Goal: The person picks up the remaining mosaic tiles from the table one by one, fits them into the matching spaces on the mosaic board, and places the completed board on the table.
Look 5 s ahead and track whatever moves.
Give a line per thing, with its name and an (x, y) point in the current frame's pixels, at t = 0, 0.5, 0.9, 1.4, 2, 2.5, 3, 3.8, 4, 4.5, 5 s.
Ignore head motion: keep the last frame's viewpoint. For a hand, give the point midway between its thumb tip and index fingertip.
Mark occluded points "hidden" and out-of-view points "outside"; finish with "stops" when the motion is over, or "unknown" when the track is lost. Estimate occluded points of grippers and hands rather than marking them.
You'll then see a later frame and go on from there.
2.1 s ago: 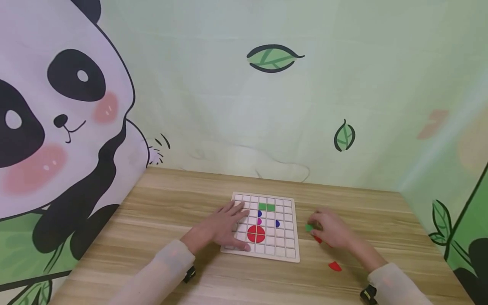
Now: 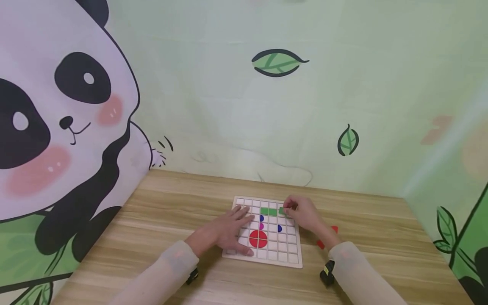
magenta semicircle tile: (327, 228) (327, 228) (327, 228) (327, 228) (327, 228) (327, 230) (323, 229) (323, 231) (323, 231) (315, 229) (296, 225)
right hand: (277, 204) (276, 205) (276, 207) (282, 204) (312, 215) (315, 224) (316, 224) (312, 228) (311, 229) (304, 221) (290, 219)

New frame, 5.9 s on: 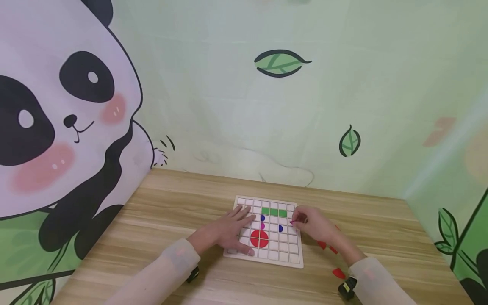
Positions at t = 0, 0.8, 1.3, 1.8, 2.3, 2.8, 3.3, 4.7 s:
magenta semicircle tile: (291, 222) (282, 220) stops
red quarter-circle tile: (322, 245) (322, 245) (322, 245) (322, 245) (322, 245) (322, 245) (323, 244) (313, 252)
right hand: (286, 218) (275, 212) (273, 214) (274, 214) (292, 207) (309, 223) (313, 237) (305, 245)

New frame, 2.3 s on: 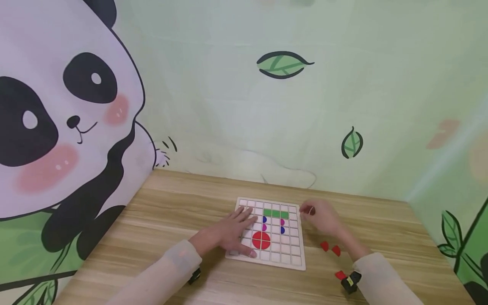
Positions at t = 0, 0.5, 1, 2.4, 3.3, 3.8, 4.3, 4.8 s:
red quarter-circle tile: (325, 247) (325, 247) (325, 246) (315, 254) (297, 239) (278, 235) (276, 238) (275, 238)
right hand: (293, 209) (311, 225) (315, 239) (307, 246) (289, 230) (273, 226) (271, 229) (271, 229)

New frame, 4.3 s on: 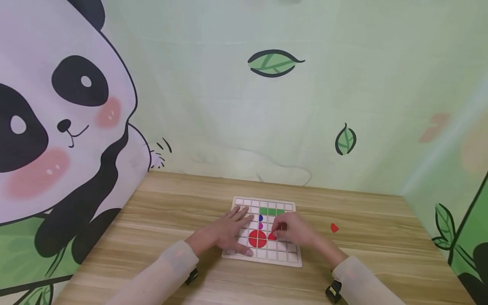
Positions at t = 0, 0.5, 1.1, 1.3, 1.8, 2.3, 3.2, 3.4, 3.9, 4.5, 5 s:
red quarter-circle tile: (335, 228) (335, 228) (335, 228) (335, 228) (335, 228) (334, 226) (336, 223) (325, 219) (301, 226) (283, 234) (281, 237)
right hand: (267, 227) (267, 227) (284, 216) (293, 214) (318, 215) (323, 221) (320, 220) (312, 218) (294, 219) (276, 224) (274, 226)

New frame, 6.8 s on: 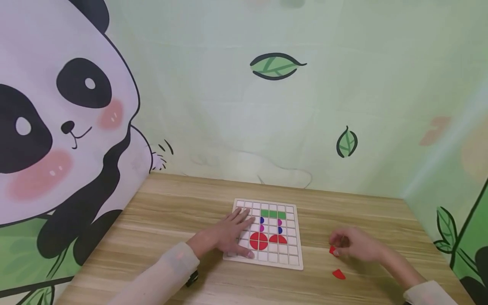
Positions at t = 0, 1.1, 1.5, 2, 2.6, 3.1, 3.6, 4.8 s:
red quarter-circle tile: (332, 250) (332, 245) (331, 244) (323, 243) (307, 244) (306, 244) (304, 234) (274, 245)
right hand: (320, 241) (320, 239) (320, 238) (319, 238) (300, 237) (299, 238) (293, 230) (268, 240)

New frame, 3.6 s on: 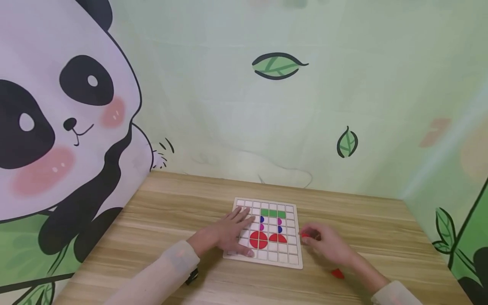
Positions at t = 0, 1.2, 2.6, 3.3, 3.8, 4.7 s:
red quarter-circle tile: (304, 234) (274, 244) stops
right hand: (293, 230) (268, 239) (310, 245) (330, 260) (330, 262) (325, 259)

